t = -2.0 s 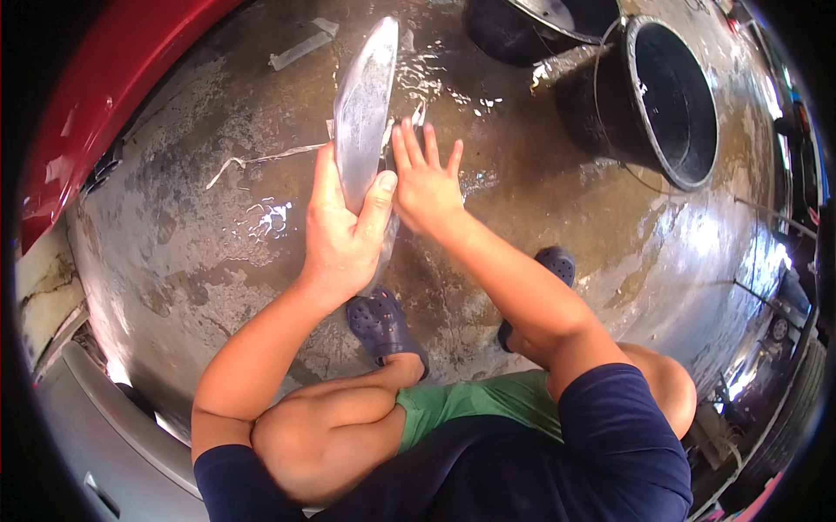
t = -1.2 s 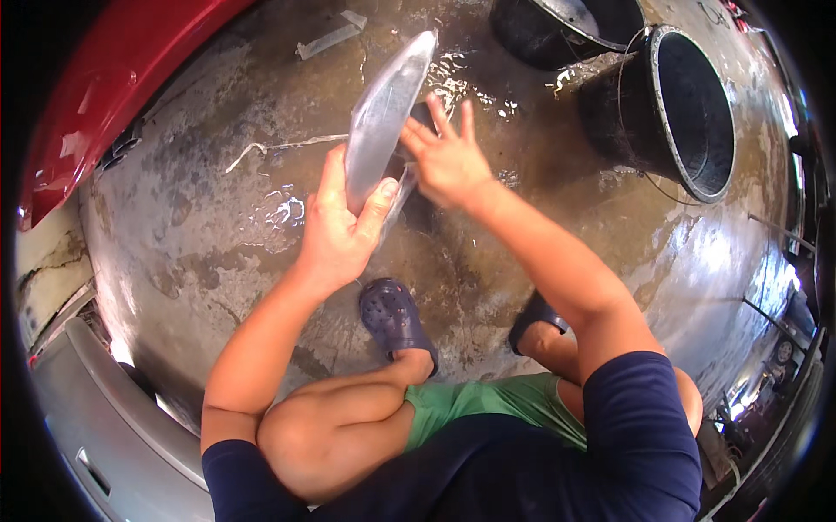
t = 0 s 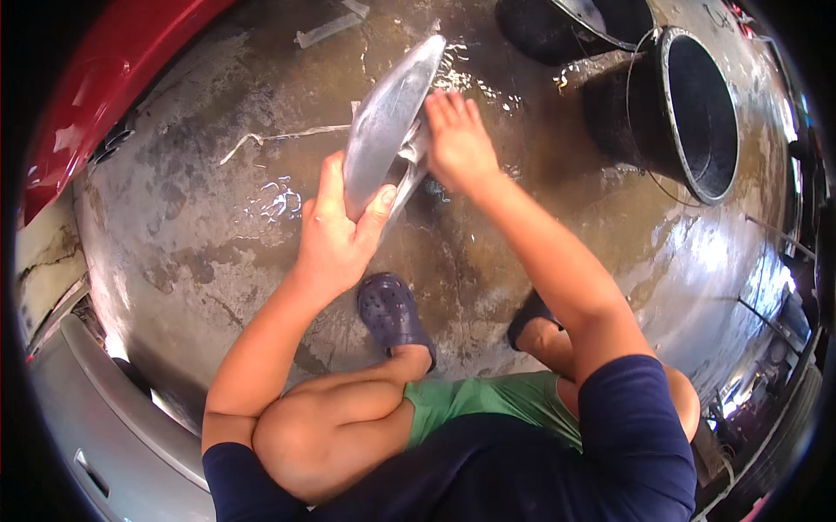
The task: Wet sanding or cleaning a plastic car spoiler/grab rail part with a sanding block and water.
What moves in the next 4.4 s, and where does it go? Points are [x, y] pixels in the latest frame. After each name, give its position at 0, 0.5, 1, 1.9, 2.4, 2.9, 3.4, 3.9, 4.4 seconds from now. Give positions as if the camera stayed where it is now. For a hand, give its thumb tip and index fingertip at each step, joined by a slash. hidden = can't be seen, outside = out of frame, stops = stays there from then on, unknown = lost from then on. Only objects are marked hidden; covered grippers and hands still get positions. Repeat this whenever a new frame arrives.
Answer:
silver U-shaped grab rail: [384, 146] [357, 155] [333, 155] [351, 144] [384, 148] [383, 151] [371, 254] [379, 249] [361, 236]
black and yellow sanding block: [438, 120] [422, 167] [422, 156] [427, 143] [430, 163] [428, 163] [682, 77] [693, 100] [444, 126]
left hand: [390, 194]/[364, 156] [365, 189]/[345, 162] [347, 167]/[330, 149] [365, 162]/[344, 143] [400, 179]/[373, 151] [403, 170]/[371, 145] [300, 197]/[305, 206] [344, 197]/[309, 174] [443, 212]/[417, 160]
right hand: [431, 139]/[429, 106] [428, 191]/[415, 150] [444, 179]/[409, 142] [443, 179]/[408, 143] [417, 194]/[423, 150] [419, 206]/[413, 165] [696, 84]/[686, 77] [695, 109]/[689, 88] [463, 145]/[431, 122]

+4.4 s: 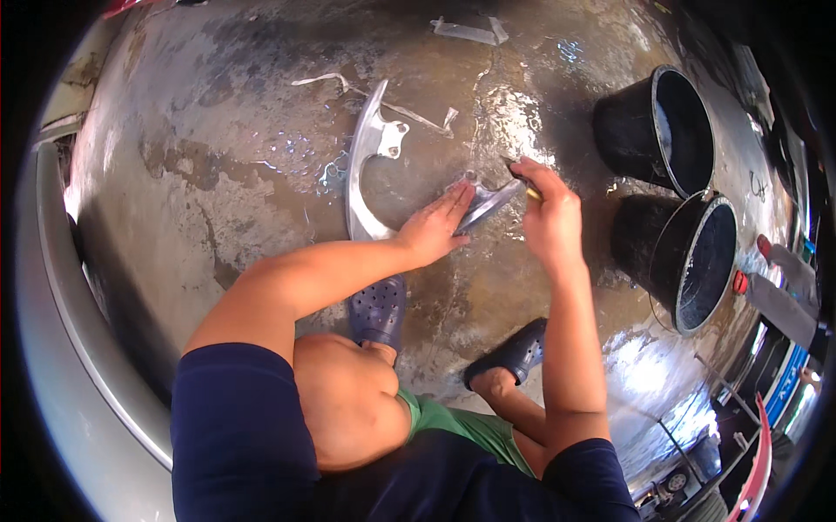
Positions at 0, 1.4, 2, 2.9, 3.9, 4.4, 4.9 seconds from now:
silver U-shaped grab rail: [381, 227] [470, 196] [404, 227] [448, 164] [406, 223] [373, 238] [363, 267]
black and yellow sanding block: [522, 179] [509, 192] [476, 188] [474, 224] [474, 208] [481, 170] [484, 162]
left hand: [467, 243]/[470, 188] [491, 232]/[484, 214] [426, 172]/[417, 164] [454, 213]/[448, 190] [424, 194]/[417, 176] [352, 196]/[341, 196] [344, 237]/[323, 227]
right hand: [528, 202]/[514, 169] [495, 193]/[518, 187] [448, 194]/[478, 174] [464, 251]/[451, 211] [469, 239]/[459, 201] [459, 175]/[503, 158] [466, 178]/[502, 157]

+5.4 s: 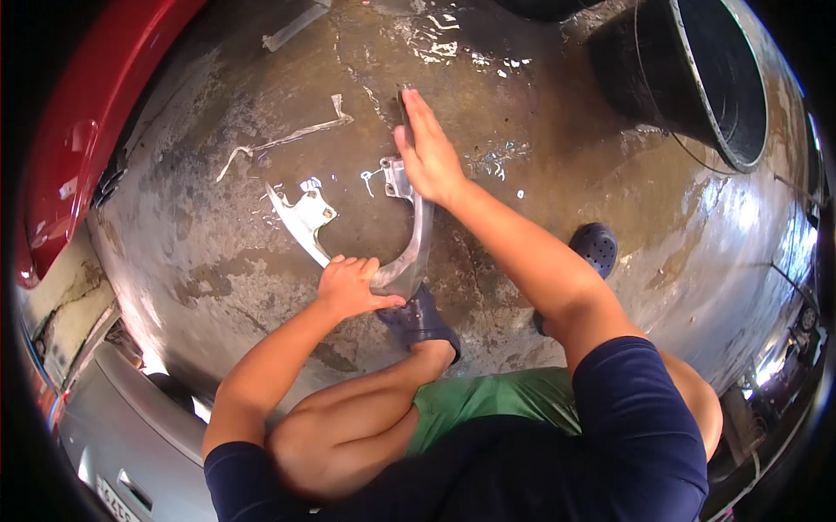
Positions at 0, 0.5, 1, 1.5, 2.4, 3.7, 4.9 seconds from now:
black and yellow sanding block: [406, 120] [408, 180] [416, 246] [417, 167] [390, 112] [411, 261] [687, 74]
left hand: [400, 310]/[368, 275] [396, 315]/[364, 281] [401, 315]/[367, 281] [403, 314]/[369, 282] [406, 311]/[373, 274] [399, 314]/[363, 279] [411, 261]/[424, 219]
right hand: [395, 141]/[407, 95] [396, 212]/[415, 157] [410, 271]/[419, 220] [404, 199]/[421, 146] [393, 146]/[392, 102] [398, 275]/[410, 220] [685, 69]/[679, 56]

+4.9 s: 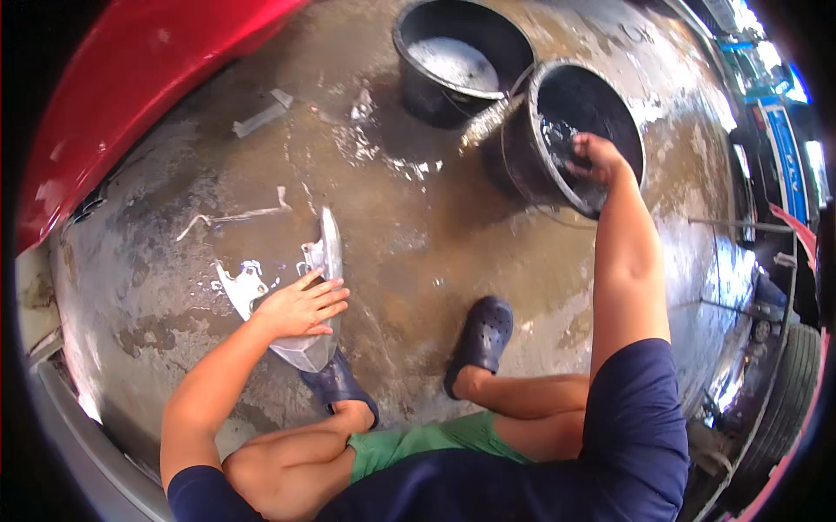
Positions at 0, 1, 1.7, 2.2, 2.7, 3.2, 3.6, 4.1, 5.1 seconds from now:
silver U-shaped grab rail: [307, 342] [309, 338] [314, 356] [314, 354] [308, 319] [233, 311] [231, 315] [227, 317] [212, 317]
black and yellow sanding block: [575, 151] [607, 116] [390, 264] [368, 225] [306, 232] [316, 224] [264, 259] [220, 306] [273, 255]
left hand: [331, 336]/[341, 301] [335, 362]/[335, 324] [351, 328]/[324, 305] [340, 344]/[313, 331] [301, 279]/[304, 292] [197, 308]/[278, 302] [232, 350]/[246, 280] [212, 329]/[217, 287] [202, 344]/[206, 298]
right hand: [573, 147]/[568, 137] [611, 111]/[603, 99] [413, 257]/[381, 249] [369, 239]/[353, 224] [316, 292]/[313, 241] [303, 250]/[298, 206] [281, 296]/[256, 255] [263, 332]/[220, 290] [280, 284]/[282, 240]

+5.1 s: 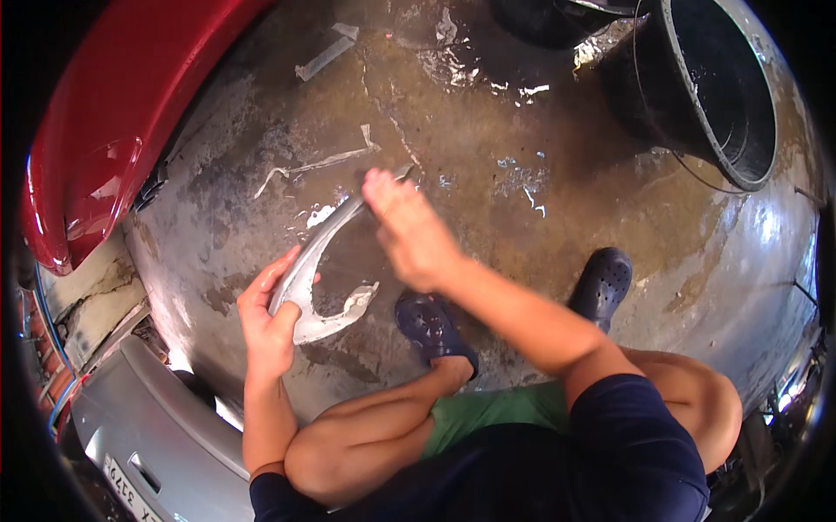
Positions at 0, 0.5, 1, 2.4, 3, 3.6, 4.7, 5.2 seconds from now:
silver U-shaped grab rail: [303, 277] [300, 274] [317, 283] [327, 186] [342, 173] [406, 215] [525, 239] [531, 244]
black and yellow sanding block: [374, 198] [355, 207] [431, 176] [331, 120] [322, 72] [715, 41] [722, 73] [732, 105]
left hand: [292, 306]/[295, 257] [291, 302]/[295, 255] [358, 248]/[352, 230] [327, 197]/[315, 187] [338, 199]/[324, 188] [418, 266]/[430, 265] [566, 147]/[532, 148] [562, 167]/[531, 145]
right hand: [383, 230]/[383, 181] [343, 254]/[371, 182] [419, 188]/[414, 158] [367, 149]/[307, 107] [366, 145]/[307, 104] [719, 36]/[705, 26] [719, 73]/[707, 57] [724, 111]/[688, 57]

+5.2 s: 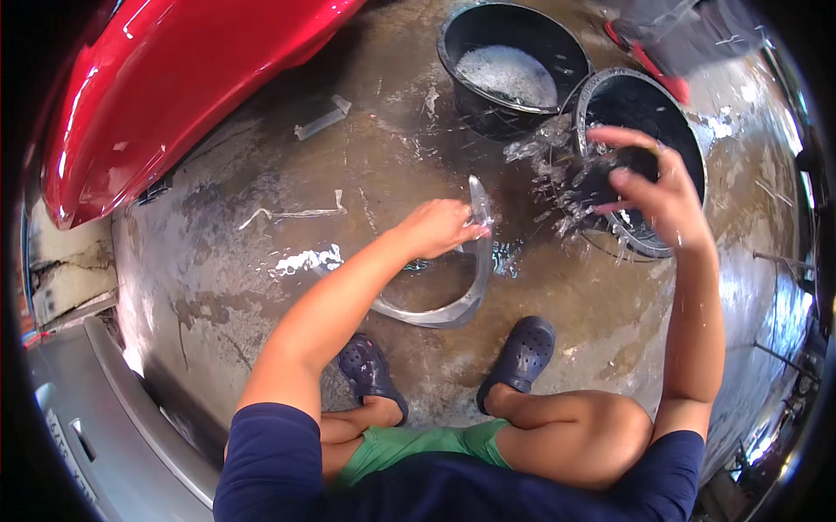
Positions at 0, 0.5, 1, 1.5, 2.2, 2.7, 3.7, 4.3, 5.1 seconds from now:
silver U-shaped grab rail: [455, 307] [452, 285] [463, 279] [480, 294] [483, 309] [484, 309] [482, 302] [473, 303] [311, 304]
black and yellow sanding block: [624, 176] [437, 166] [471, 213] [458, 222] [446, 211] [435, 203] [447, 197] [478, 204] [405, 237]
left hand: [487, 242]/[465, 223] [475, 231]/[474, 203] [443, 212]/[433, 196] [438, 220]/[424, 206] [462, 297]/[430, 234] [461, 296]/[428, 235] [457, 287]/[427, 226] [433, 240]/[422, 217] [303, 293]/[290, 284]
right hand: [614, 183]/[586, 141] [450, 232]/[434, 176] [471, 243]/[449, 208] [463, 212]/[459, 202] [432, 210]/[442, 198] [423, 212]/[442, 194] [439, 204]/[456, 190] [466, 205]/[482, 203] [392, 234]/[401, 231]

